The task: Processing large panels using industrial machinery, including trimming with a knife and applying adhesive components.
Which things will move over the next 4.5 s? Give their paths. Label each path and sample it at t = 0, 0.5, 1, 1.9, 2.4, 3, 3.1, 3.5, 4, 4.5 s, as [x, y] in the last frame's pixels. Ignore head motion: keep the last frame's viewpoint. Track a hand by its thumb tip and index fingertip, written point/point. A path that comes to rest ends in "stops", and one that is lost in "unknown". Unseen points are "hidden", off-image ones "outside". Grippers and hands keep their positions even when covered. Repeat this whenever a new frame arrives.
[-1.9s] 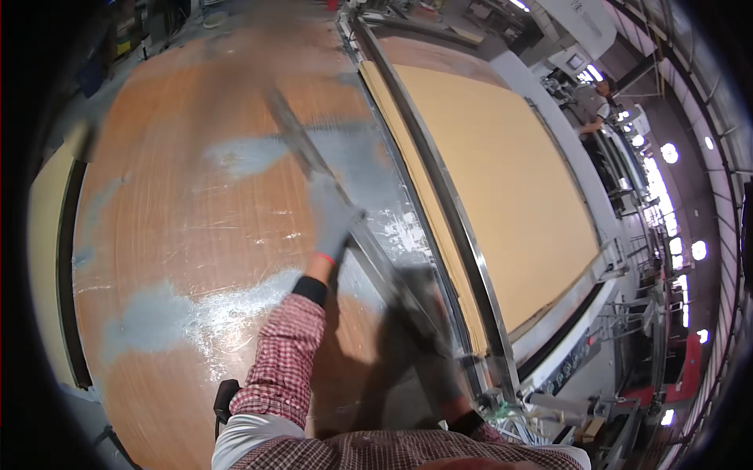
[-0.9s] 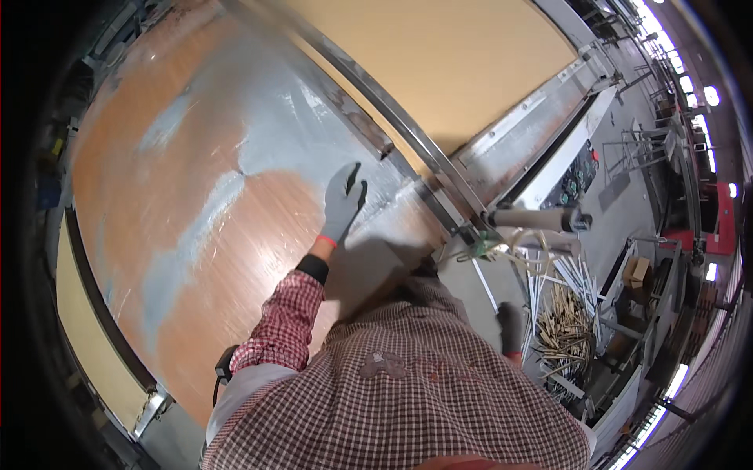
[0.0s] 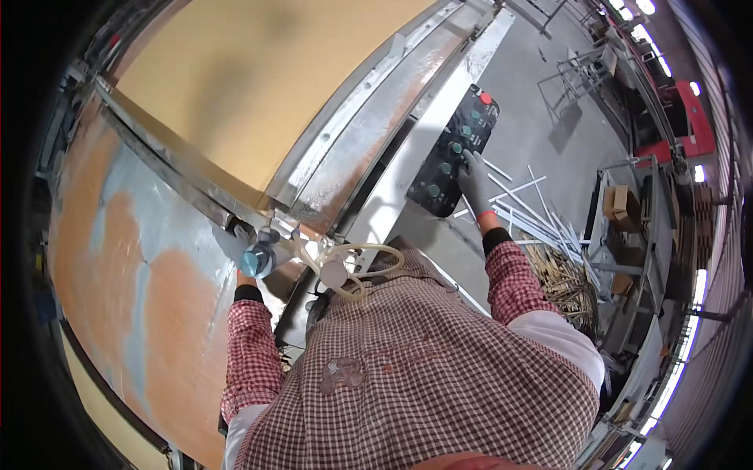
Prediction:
long square metal bar: [159, 164] [168, 176] [156, 160] [179, 103] stops
left hand: [237, 224]/[218, 219] [234, 223]/[209, 213] [239, 217]/[214, 205] [251, 337]/[234, 342] [268, 335]/[257, 336] [384, 368]/[381, 365] [389, 371]/[382, 370] outside [429, 338]/[426, 329] [325, 308]/[316, 303]
right hand: [463, 164]/[466, 149] [456, 156]/[459, 141] [438, 204]/[441, 183] [256, 157]/[255, 142] [269, 129]/[267, 120] [478, 279]/[473, 276] [471, 292]/[465, 288] [478, 313]/[472, 308] [473, 308]/[468, 297] [349, 112]/[344, 103]

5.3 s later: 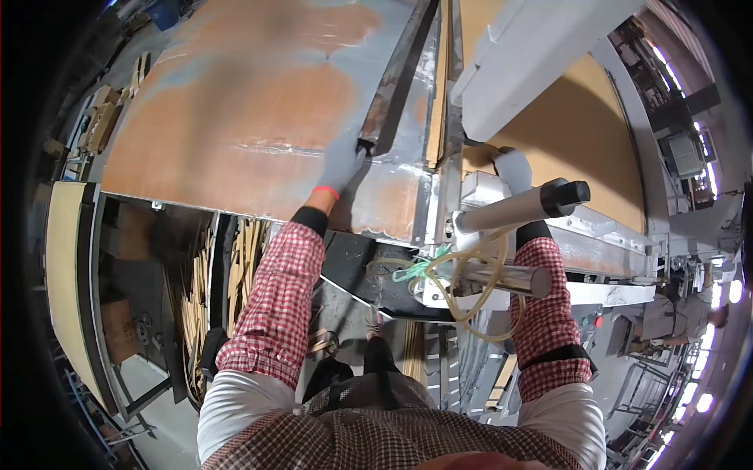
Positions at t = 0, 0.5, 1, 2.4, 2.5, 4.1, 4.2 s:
long square metal bar: [398, 65] [433, 19] stops
bundle of thin offcut strips: [437, 106] [437, 106] [424, 82] outside outside [198, 36] [189, 48]
left hand: [363, 146]/[361, 123] [383, 186]/[382, 177] [423, 126]/[421, 147] [416, 49]/[431, 32] [433, 48]/[450, 33] [192, 162]/[174, 150] [189, 170]/[175, 155]
right hand: [501, 161]/[503, 155] [502, 161]/[504, 159] [488, 160]/[491, 158] [507, 123]/[511, 122] [502, 118]/[505, 117] [410, 259]/[416, 241] [361, 254]/[366, 237]

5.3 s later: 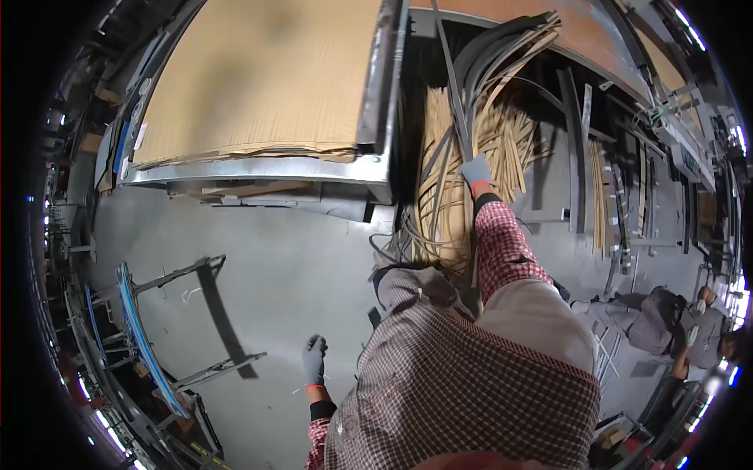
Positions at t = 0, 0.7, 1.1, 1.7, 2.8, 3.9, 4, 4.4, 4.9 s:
left hand: [320, 333]/[319, 329] [156, 184]/[153, 176] [144, 140]/[144, 137] [144, 144]/[152, 145] [150, 138]/[155, 140] [163, 141]/[167, 137] [167, 143]/[171, 140] [174, 142]/[178, 143] [184, 141]/[190, 142]
right hand: [468, 163]/[485, 154] [393, 313]/[397, 315] [255, 259]/[254, 262] [166, 135]/[167, 130] [142, 154]/[145, 151] [158, 201]/[162, 201] [159, 202]/[162, 202] [165, 211]/[169, 212] [200, 262]/[207, 261]

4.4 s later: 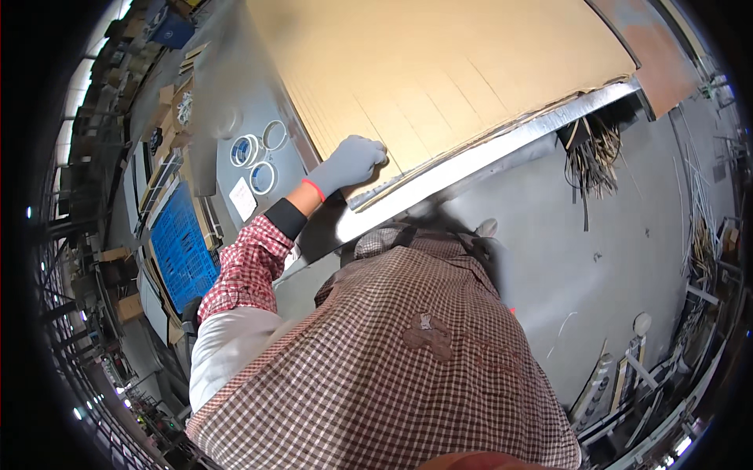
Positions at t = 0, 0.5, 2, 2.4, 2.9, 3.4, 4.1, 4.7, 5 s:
left hand: [373, 165]/[383, 161] [425, 140]/[433, 136] [557, 77]/[561, 78] [554, 78]/[556, 81] [586, 72]/[557, 79] [576, 76]/[557, 70] [599, 63]/[602, 62] [609, 60]/[596, 39] [605, 62]/[593, 42]
right hand: [479, 246]/[478, 244] [569, 235]/[567, 230] [618, 165]/[615, 162] [618, 150]/[615, 149] [629, 131]/[625, 130] [635, 130]/[632, 129] [640, 131]/[637, 131] [638, 104]/[635, 103] [617, 60]/[608, 46]

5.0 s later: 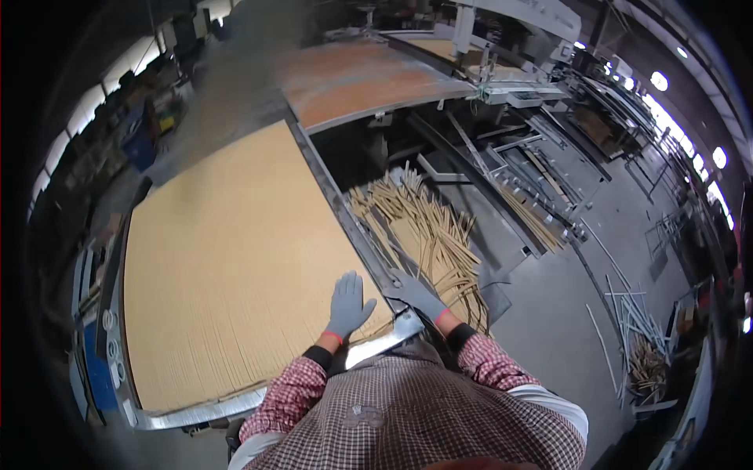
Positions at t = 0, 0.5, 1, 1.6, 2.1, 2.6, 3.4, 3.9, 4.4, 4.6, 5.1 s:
black-handled knife: hidden hidden hidden [143, 361] [140, 380] [187, 433] [425, 401] [183, 390] [176, 378] [181, 371] [212, 437]
left hand: [373, 300]/[358, 278] [380, 294]/[367, 272] [204, 386]/[204, 380] [143, 377]/[145, 374] [141, 369]/[141, 363] [185, 433]/[195, 434] [148, 368]/[139, 350] [151, 346]/[148, 331] [162, 350]/[161, 334] [164, 351]/[162, 335] [154, 349]/[150, 334]
right hand: [385, 296]/[391, 271] [382, 271]/[381, 254] [343, 243]/[351, 232] [172, 415]/[169, 408] [164, 414]/[167, 406] [168, 434]/[172, 419] [401, 406]/[392, 393] [173, 409]/[180, 410] [163, 391]/[168, 392] [170, 388]/[174, 387] [194, 442]/[200, 440]

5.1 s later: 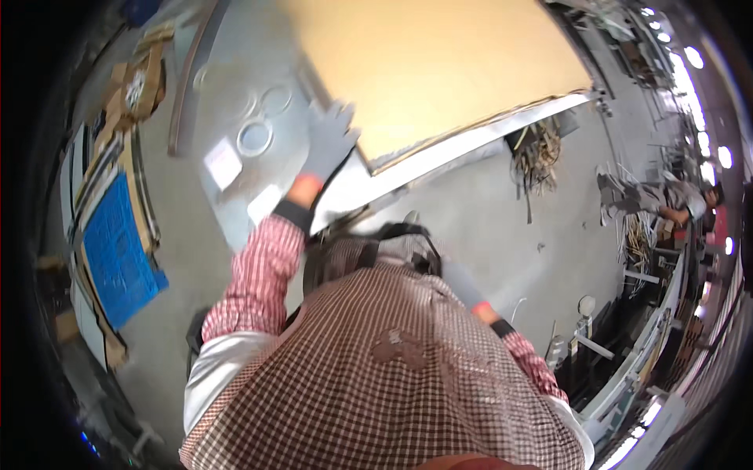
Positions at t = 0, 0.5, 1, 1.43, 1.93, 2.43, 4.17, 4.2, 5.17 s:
black-handled knife: [429, 247] [446, 58] [456, 52] [456, 52] [456, 52] [456, 52] [456, 52] [456, 52] [537, 90]
left hand: [350, 133]/[344, 109] [336, 152]/[338, 151] [324, 152]/[331, 155] [308, 150]/[320, 162] [335, 134]/[340, 148] [357, 177]/[367, 180] [576, 147]/[572, 146] [570, 140]/[566, 139] [543, 108]/[536, 102]
right hand: [436, 258]/[439, 250] [471, 48]/[475, 45] [398, 117]/[400, 115] [388, 136]/[391, 132] [365, 185]/[358, 170] [336, 149]/[333, 154] [584, 184]/[592, 171] [582, 173]/[591, 161] [555, 127]/[550, 125]

